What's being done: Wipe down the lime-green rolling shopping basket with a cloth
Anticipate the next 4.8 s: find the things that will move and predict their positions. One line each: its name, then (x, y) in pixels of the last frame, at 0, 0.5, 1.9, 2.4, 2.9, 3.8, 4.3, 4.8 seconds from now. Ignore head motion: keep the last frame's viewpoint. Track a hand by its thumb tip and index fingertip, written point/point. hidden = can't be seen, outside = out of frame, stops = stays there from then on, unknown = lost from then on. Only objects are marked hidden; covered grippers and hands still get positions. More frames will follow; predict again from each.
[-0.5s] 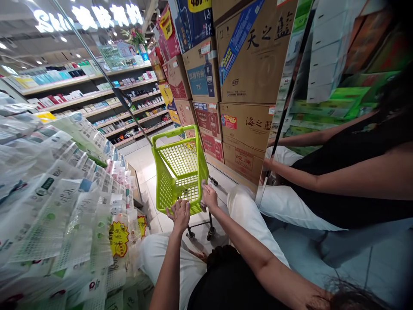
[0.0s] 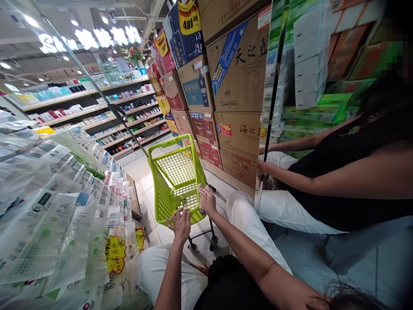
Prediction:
small grey-purple cloth: (201, 198) (197, 183) (203, 211) (201, 210) (201, 210) (203, 204) (204, 212) (205, 214)
left hand: (187, 212)/(191, 211) (188, 213)/(191, 214) (188, 210)/(191, 213) (189, 209)/(191, 212) (189, 209)/(192, 211) (189, 208)/(192, 210) (189, 208)/(191, 210) (181, 213)/(180, 219)
right hand: (203, 195)/(200, 190) (200, 191)/(196, 185) (207, 205)/(203, 200) (205, 206)/(203, 199) (206, 205)/(203, 199) (205, 206)/(201, 199) (206, 210)/(204, 205) (209, 209)/(205, 206)

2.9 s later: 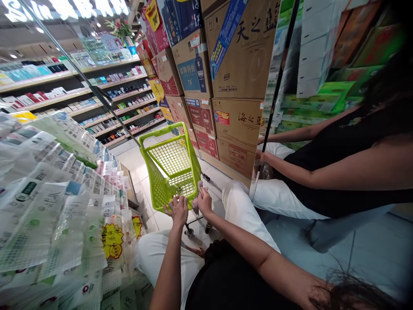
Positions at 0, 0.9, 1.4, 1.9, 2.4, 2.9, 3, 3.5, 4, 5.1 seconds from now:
small grey-purple cloth: (196, 200) (198, 194) (199, 202) (200, 203) (203, 200) (203, 191) (204, 189) (202, 200) hidden (207, 177)
left hand: (184, 199)/(187, 202) (184, 198)/(187, 200) (184, 198)/(187, 200) (176, 203)/(175, 209) (180, 200)/(179, 209) (182, 199)/(181, 206) (182, 200)/(180, 207) (183, 199)/(181, 206) (186, 196)/(184, 204) (180, 197)/(185, 204)

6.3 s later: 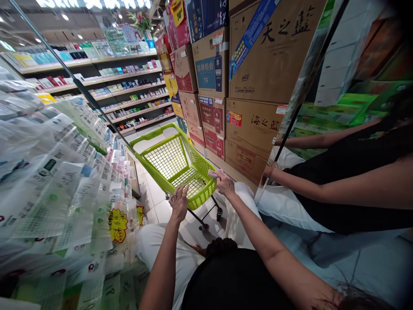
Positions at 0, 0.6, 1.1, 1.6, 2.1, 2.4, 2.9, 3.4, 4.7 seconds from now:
small grey-purple cloth: (213, 175) (207, 181) (207, 180) (217, 181) (216, 185) (207, 195) (207, 194) (209, 192) (202, 197)
right hand: (217, 180)/(214, 175) (211, 185)/(209, 180) (211, 187)/(208, 180) (220, 182)/(219, 176) (219, 179)/(217, 178) (212, 188)/(210, 185) (212, 187)/(211, 183) (213, 185)/(214, 181) (203, 200)/(201, 194)

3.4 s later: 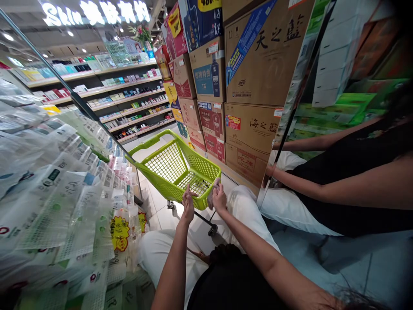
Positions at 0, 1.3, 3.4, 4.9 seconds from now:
small grey-purple cloth: (212, 196) (205, 201) (205, 213) (214, 192)
right hand: (215, 189)/(216, 185) (205, 205)/(204, 199) (211, 204)/(210, 205) (220, 184)/(218, 182)

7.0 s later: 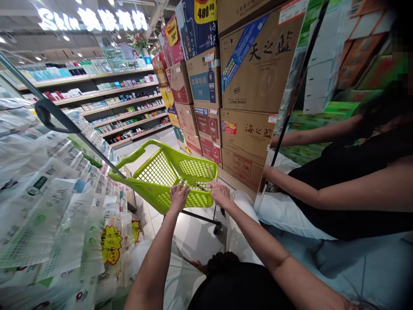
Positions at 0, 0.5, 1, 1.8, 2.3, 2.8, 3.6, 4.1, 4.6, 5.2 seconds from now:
lime-green rolling shopping basket: (169, 176) (161, 183) (163, 185) (169, 185) (167, 185) (167, 185) (171, 187) (169, 188) stops
small grey-purple cloth: (211, 185) (208, 185) (212, 178) (194, 181) (224, 179) (219, 181) (214, 187) (213, 193) (206, 197) (210, 191)
left hand: (188, 190)/(188, 191) (191, 188)/(192, 190) (170, 191)/(171, 192) (178, 188)/(179, 190) (177, 189)/(179, 190) (178, 189)/(179, 190) (181, 191)/(182, 193) (180, 191)/(181, 193) (176, 193)/(178, 195) (177, 194)/(178, 194)
right hand: (213, 187)/(208, 185) (211, 192)/(207, 182) (215, 185)/(211, 179) (198, 186)/(194, 179) (223, 183)/(222, 180) (219, 185)/(217, 185) (214, 189)/(212, 188) (217, 189)/(217, 184) (216, 190)/(216, 187) (221, 189)/(222, 185)

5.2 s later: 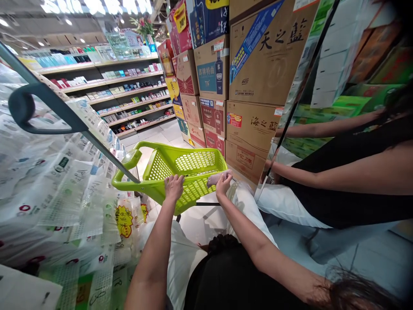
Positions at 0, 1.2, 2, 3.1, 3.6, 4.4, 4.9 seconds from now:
small grey-purple cloth: (214, 180) (209, 186) (203, 183) (197, 184) (197, 187) (192, 191) (192, 190)
left hand: (183, 180)/(184, 181) (184, 180)/(184, 181) (187, 180)/(188, 180) (188, 180)/(189, 181) (190, 179)/(190, 178) (173, 183)/(175, 182) (172, 184)/(176, 182)
right hand: (224, 178)/(225, 175) (215, 184)/(218, 182) (210, 179)/(212, 179) (202, 184)/(204, 182) (203, 186)/(204, 184) (201, 186)/(203, 184) (201, 184)/(201, 183)

